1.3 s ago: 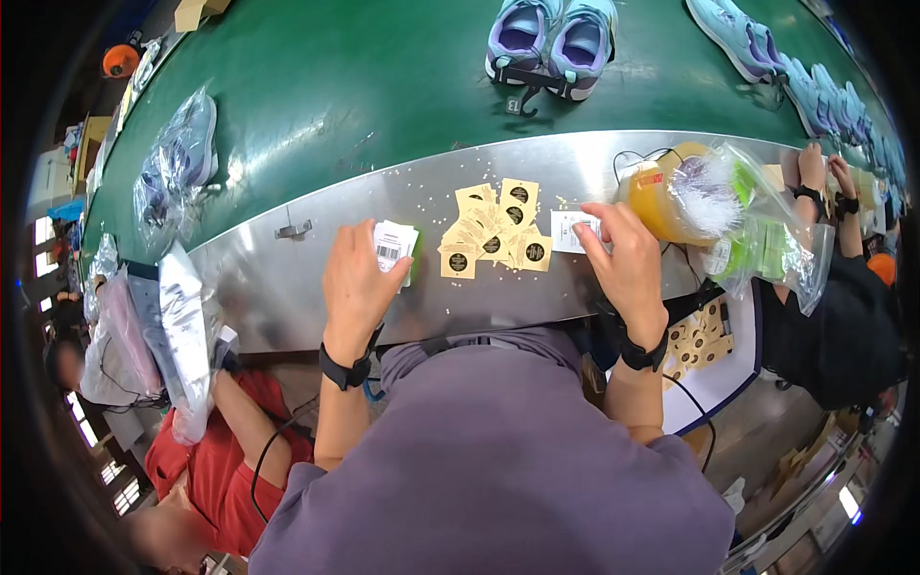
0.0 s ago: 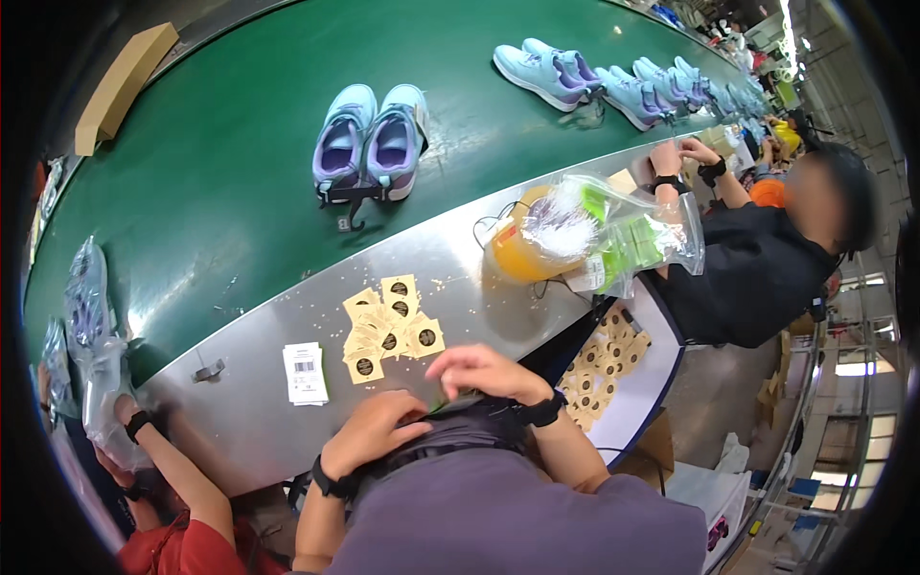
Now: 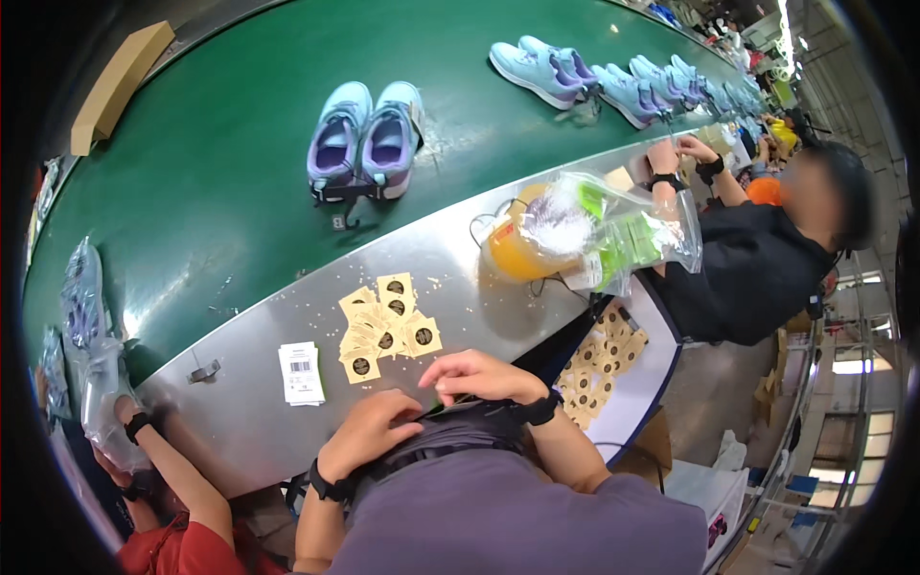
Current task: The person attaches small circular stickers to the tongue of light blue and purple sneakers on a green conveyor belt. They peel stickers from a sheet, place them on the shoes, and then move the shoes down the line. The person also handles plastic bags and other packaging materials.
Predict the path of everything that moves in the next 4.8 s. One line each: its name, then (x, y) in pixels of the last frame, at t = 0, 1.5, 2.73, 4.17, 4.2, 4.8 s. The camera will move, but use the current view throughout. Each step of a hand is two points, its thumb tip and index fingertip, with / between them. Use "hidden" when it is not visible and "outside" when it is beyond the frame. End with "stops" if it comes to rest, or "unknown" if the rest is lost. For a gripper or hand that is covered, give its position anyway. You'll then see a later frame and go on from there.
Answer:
pair of light blue and purple sneakers: (542, 72) (527, 82) (420, 146) (399, 151) (399, 152) (335, 162)
white and green barcode tag: (436, 408) hidden (512, 154) (445, 129) (444, 130) (428, 135)
left hand: (419, 427)/(419, 409) (387, 180)/(397, 153) (439, 107)/(449, 110) (439, 85)/(436, 85) (439, 86)/(433, 85) (419, 95)/(416, 87)
right hand: (440, 386)/(426, 387) (558, 94)/(575, 89) (493, 121)/(490, 118) (453, 77)/(447, 76) (451, 78)/(445, 77) (423, 91)/(424, 81)

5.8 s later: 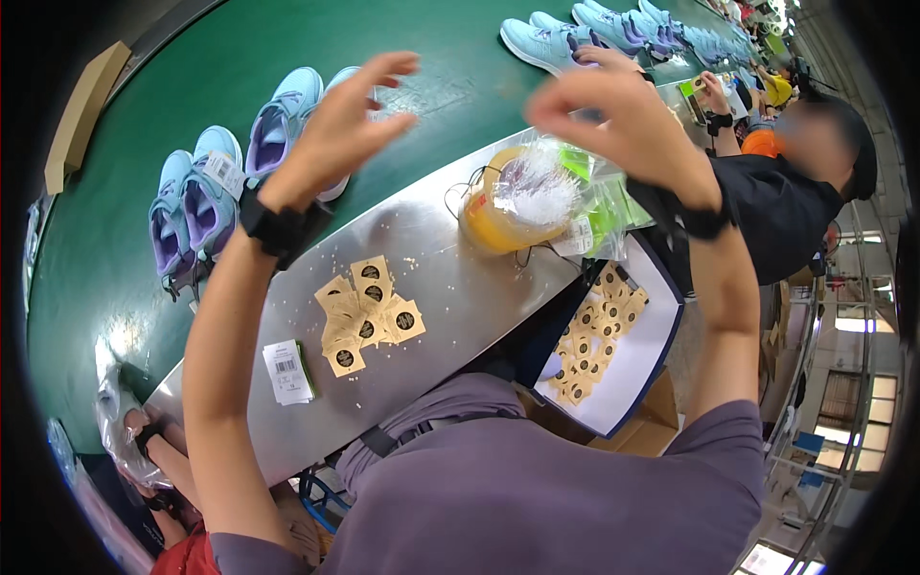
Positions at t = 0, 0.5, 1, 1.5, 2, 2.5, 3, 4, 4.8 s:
pair of light blue and purple sneakers: (549, 45) (549, 45) (549, 45) (549, 45) (549, 45) (549, 45) (549, 45) (507, 59) (366, 123)
white and green barcode tag: (286, 371) (286, 371) (286, 371) (288, 356) (390, 399) (375, 364) (362, 356) hidden hidden
tan tag with round black logo: hidden hidden (406, 311) (428, 308) (407, 367) (397, 354) (387, 340) hidden hidden
left hand: (404, 119)/(417, 60) (527, 237)/(579, 171) (280, 290)/(283, 295) (278, 343)/(272, 349) (383, 369)/(380, 364) (369, 338)/(362, 330) (376, 350)/(375, 344) (311, 262)/(306, 243) (367, 62)/(374, 58)
right hand: (546, 124)/(541, 114) (577, 205)/(574, 195) (426, 310)/(420, 293) (437, 300)/(442, 294) (436, 380)/(421, 393) (405, 332)/(392, 310) (401, 331)/(386, 319) (558, 62)/(584, 61) (413, 107)/(405, 114)

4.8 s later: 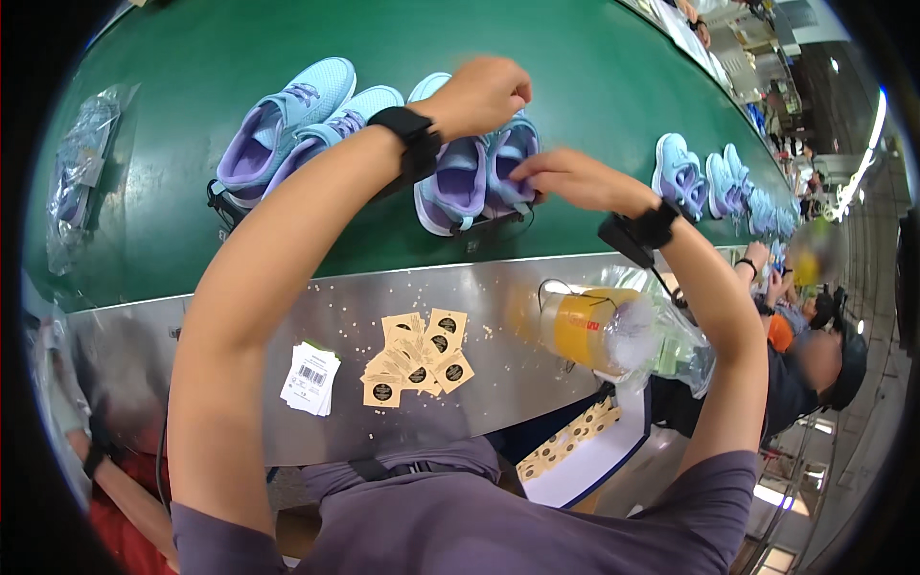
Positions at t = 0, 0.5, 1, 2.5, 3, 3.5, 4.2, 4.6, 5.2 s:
pair of light blue and purple sneakers: (471, 161) (463, 168) (447, 172) (399, 166) (379, 163) (363, 167) (315, 192) stops
left hand: (513, 100)/(520, 98) (495, 118)/(498, 118) (485, 108)/(491, 108) (471, 94)/(460, 76) (457, 84)/(449, 70) (440, 87)/(433, 70) (413, 93)/(406, 65) (307, 348)/(280, 357) (293, 375)/(298, 366)
right hand: (532, 179)/(515, 176) (528, 122)/(520, 113) (514, 117)/(513, 113) (484, 78)/(478, 69) (471, 75)/(471, 64) (459, 73)/(457, 64) (434, 86)/(434, 66) (655, 362)/(651, 335) (465, 376)/(472, 357)

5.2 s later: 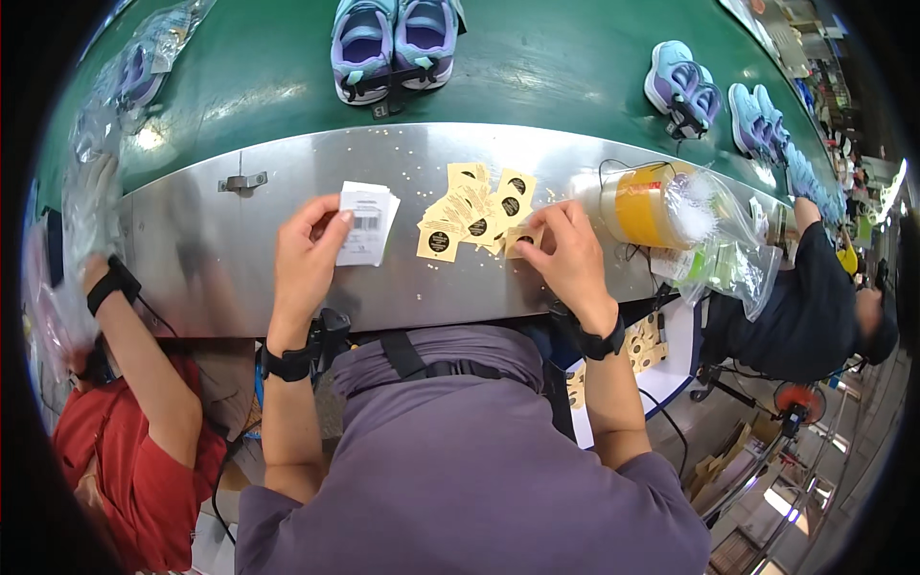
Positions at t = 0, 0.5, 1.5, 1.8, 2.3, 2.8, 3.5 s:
white and green barcode tag: (362, 224) (547, 266) (690, 231) (656, 204) (665, 210) (653, 120) (734, 135)
tan tag with round black logo: (523, 241) (575, 232) hidden hidden hidden (677, 158) hidden
left hand: (346, 211)/(353, 206) (531, 248)/(528, 238) (681, 225)/(690, 221) (654, 184)/(655, 174) (664, 200)/(664, 186) (660, 186)/(677, 182) (549, 105)/(578, 58)
right hand: (526, 244)/(534, 222) (581, 243)/(585, 231) (811, 272)/(810, 255) (705, 221)/(721, 195) (681, 214)/(704, 185) (691, 184)/(683, 162) (743, 105)/(735, 97)

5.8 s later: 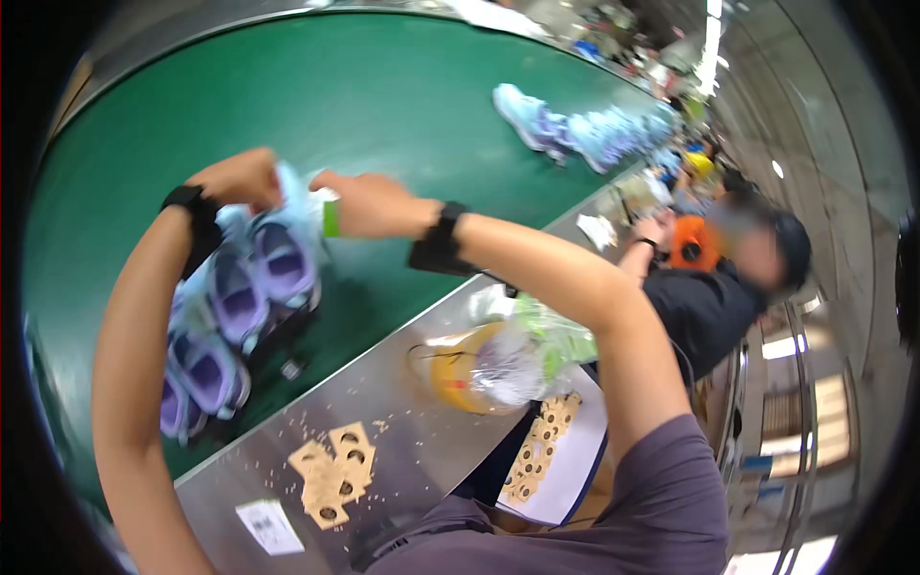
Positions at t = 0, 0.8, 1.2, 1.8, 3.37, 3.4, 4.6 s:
pair of light blue and purple sneakers: (263, 259) (242, 270) (240, 273) (253, 278) (196, 310) stops
white and green barcode tag: (325, 216) hidden hidden (278, 199) (236, 240) (238, 240) (248, 347)
left hand: (273, 207)/(271, 205) (248, 205)/(246, 209) (244, 209)/(242, 214) (246, 192)/(252, 190) (220, 217)/(219, 182) (220, 217)/(219, 178) (441, 384)/(441, 353)
right hand: (342, 211)/(330, 201) (277, 211)/(271, 209) (257, 213)/(256, 211) (277, 185)/(272, 160) (227, 210)/(227, 190) (229, 210)/(229, 190) (598, 375)/(591, 372)

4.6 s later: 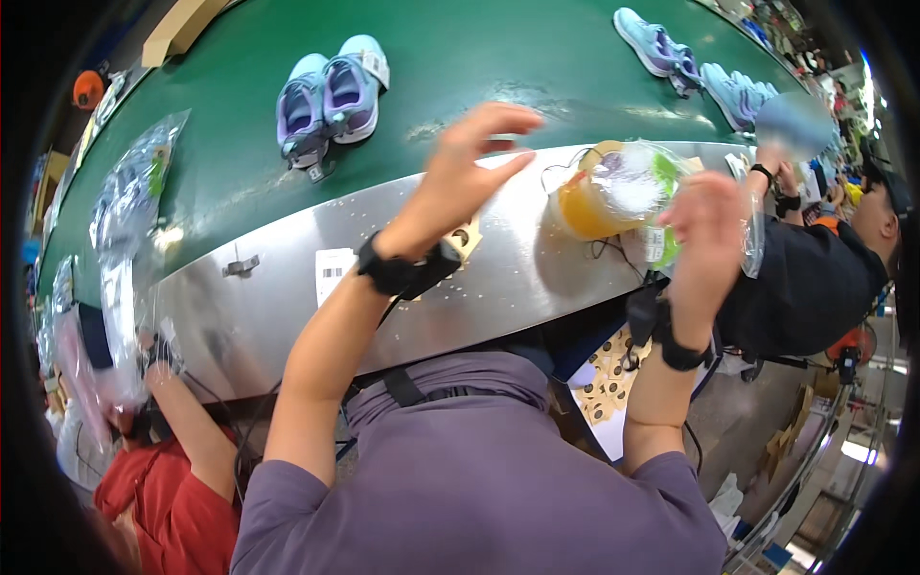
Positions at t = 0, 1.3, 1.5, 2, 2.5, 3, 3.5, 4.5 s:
pair of light blue and purple sneakers: (654, 46) (654, 46) (654, 46) (654, 46) (654, 46) (654, 46) (654, 46) (602, 40)
white and green barcode tag: (335, 275) (403, 300) (424, 293) (423, 264) (430, 272) (426, 234) (422, 192) hidden
tan tag with round black logo: hidden (449, 262) (441, 266) (446, 234) (454, 241) (447, 254) (464, 212) hidden
left hand: (533, 152)/(539, 125) (370, 276)/(375, 271) (402, 267)/(413, 258) (411, 252)/(409, 239) (425, 261)/(426, 247) (440, 269)/(439, 253) (461, 250)/(470, 232) (418, 124)/(420, 106)
right hand: (694, 190)/(686, 186) (467, 272)/(463, 266) (452, 293)/(444, 284) (481, 250)/(473, 242) (461, 258)/(471, 258) (466, 250)/(470, 249) (498, 220)/(494, 212) (627, 54)/(642, 59)

